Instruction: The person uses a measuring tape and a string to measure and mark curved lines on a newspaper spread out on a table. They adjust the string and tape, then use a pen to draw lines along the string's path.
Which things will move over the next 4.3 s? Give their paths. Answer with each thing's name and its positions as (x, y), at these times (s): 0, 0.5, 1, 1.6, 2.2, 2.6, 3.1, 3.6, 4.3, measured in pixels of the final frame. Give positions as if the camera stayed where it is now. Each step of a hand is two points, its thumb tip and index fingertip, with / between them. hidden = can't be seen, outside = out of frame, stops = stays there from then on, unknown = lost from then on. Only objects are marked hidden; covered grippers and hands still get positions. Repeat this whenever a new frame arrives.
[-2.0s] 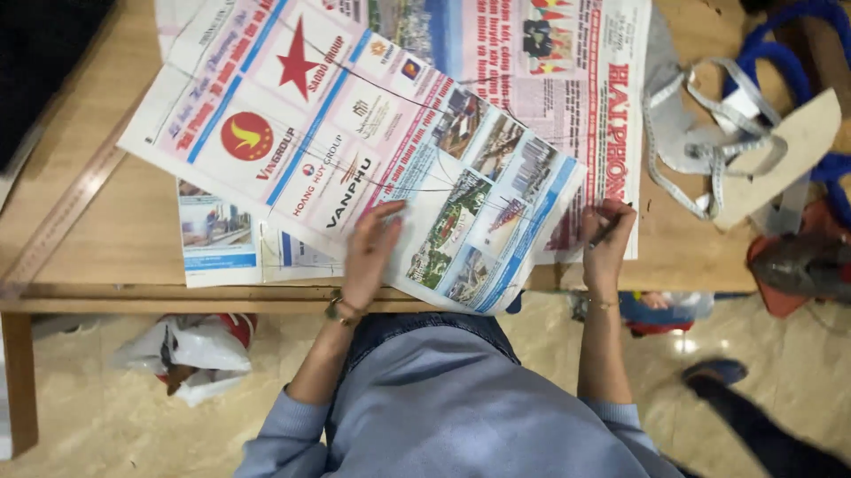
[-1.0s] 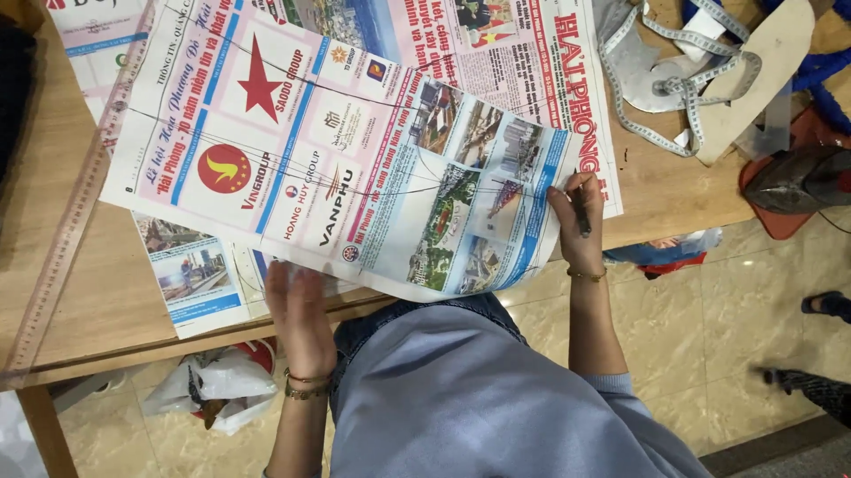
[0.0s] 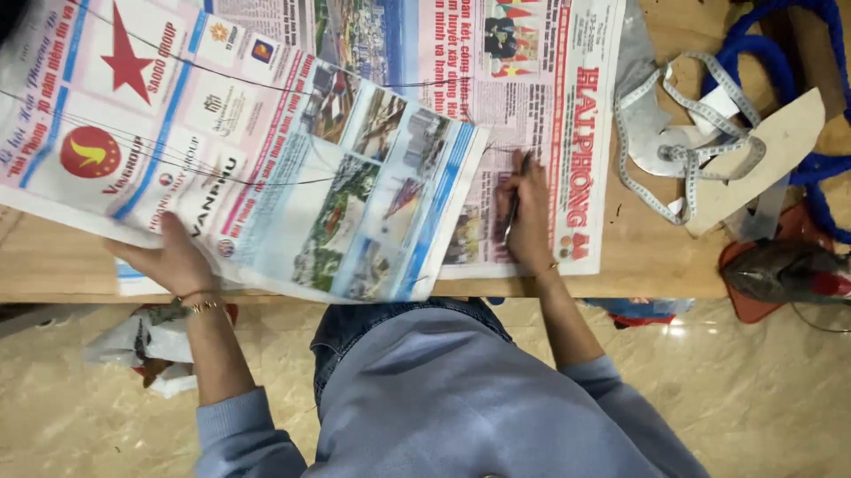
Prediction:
newspaper sheet with red star and company logos: (233, 143) (199, 215) (240, 214) (276, 224) (288, 231) stops
newspaper sheet with red Hai Phong masthead: (419, 86) (390, 103) (414, 106) (411, 128) stops
black pen: (515, 199) (541, 161) (521, 96) (486, 93) (489, 103) (490, 106) (491, 104) (494, 99) (496, 74)
left hand: (162, 217)/(103, 225) (160, 270)/(86, 257) (377, 183)/(328, 161) (381, 195)/(333, 168) stops
right hand: (513, 182)/(501, 196) (511, 155)/(496, 157) (500, 99)/(490, 102) (467, 121)/(476, 114) (469, 130)/(477, 122) (470, 129)/(478, 123) (468, 120)/(478, 117) (467, 108)/(480, 108) (467, 84)/(475, 86)

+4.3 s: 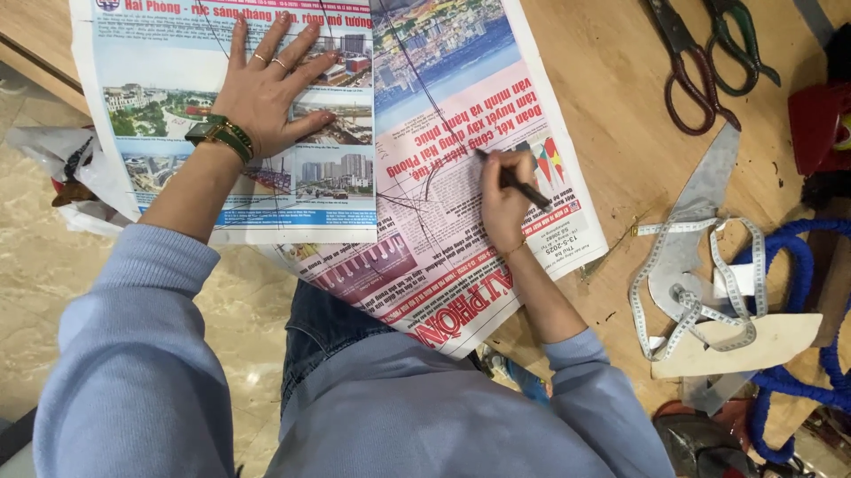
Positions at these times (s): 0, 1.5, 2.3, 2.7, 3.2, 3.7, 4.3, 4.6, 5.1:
newspaper sheet with red star and company logos: (226, 13) (226, 13) outside outside outside outside outside outside outside
newspaper sheet with red Hai Phong masthead: (412, 113) (412, 113) (493, 66) (482, 3) (593, 115) stops
black pen: (513, 181) (498, 186) (605, 110) (553, 214) (476, 237) (540, 200) (513, 195) (488, 231) (510, 246)
left hand: (334, 117)/(337, 53) (332, 118)/(336, 52) (423, 91)/(399, 24) (354, 3)/outside (330, 16)/outside (398, 213)/(419, 120) (358, 221)/(388, 140) (351, 222)/(394, 144) (375, 225)/(416, 170)
right hand: (492, 158)/(493, 166) (470, 167)/(475, 176) (596, 84)/(580, 76) (533, 178)/(553, 177) (471, 195)/(490, 208) (526, 171)/(545, 173) (494, 170)/(507, 178) (468, 197)/(492, 204) (502, 202)/(522, 222)

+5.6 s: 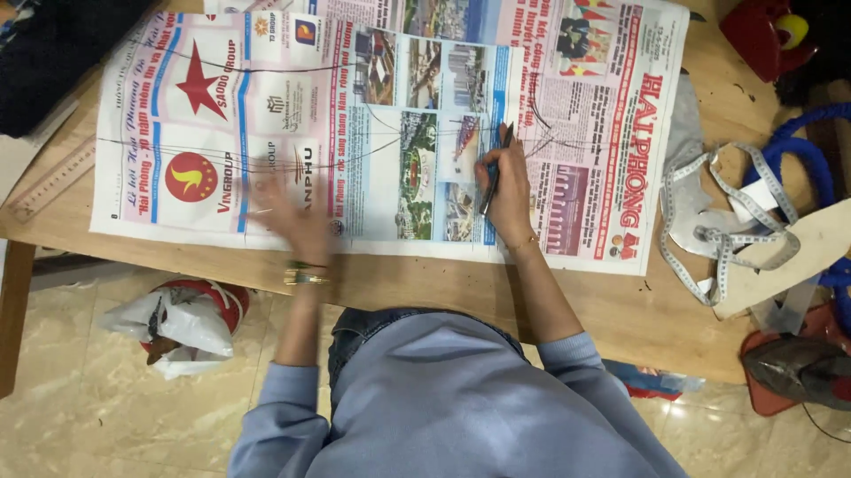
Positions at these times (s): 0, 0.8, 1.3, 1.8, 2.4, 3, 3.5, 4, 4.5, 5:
newspaper sheet with red star and company logos: (308, 135) (315, 136) (283, 138) (309, 164) (304, 173) (300, 177) (307, 181) stops
black pen: (495, 173) (501, 176) (487, 187) (563, 190) (583, 199) stops
white measuring tape: (725, 219) (725, 219) (725, 219) (725, 219) (807, 148) (700, 123) (593, 98) (498, 116) (474, 89) (425, 63)
left hand: (327, 170)/(271, 158) (118, 110)/(116, 126) (246, 131)/(183, 109) (451, 195)/(432, 155) (452, 201)/(432, 157) (450, 201)/(430, 160) (442, 198)/(428, 168) (361, 155)/(355, 152) (349, 138)/(346, 139) (345, 126)/(325, 116)
right hand: (478, 165)/(486, 164) (485, 167)/(492, 169) (481, 186)/(486, 176) (578, 180)/(560, 166) (756, 124)/(757, 111) (716, 78)/(744, 100) (558, 134)/(544, 132) (389, 177)/(389, 175) (368, 159)/(369, 158) (414, 169)/(409, 159)

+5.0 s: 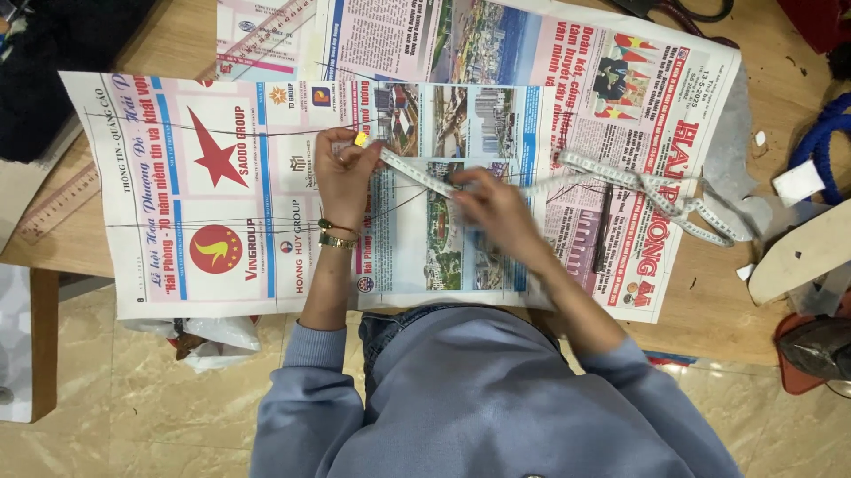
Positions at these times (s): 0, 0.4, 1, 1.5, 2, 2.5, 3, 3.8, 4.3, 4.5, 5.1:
white measuring tape: (618, 183) (614, 213) (621, 209) (620, 205) (623, 200) (623, 199) (624, 197) (624, 197) stops
left hand: (379, 145)/(357, 133) (381, 156)/(369, 145) (388, 141)/(377, 125) stops
right hand: (456, 200)/(451, 189) (514, 208)/(519, 199) (399, 174)/(400, 173) (395, 171)/(395, 172) (398, 168)/(398, 173) (400, 168)/(400, 171) (398, 166)/(400, 170) (399, 164)/(400, 168) (421, 176)/(423, 180) (421, 178)/(424, 182) (417, 177)/(416, 178)

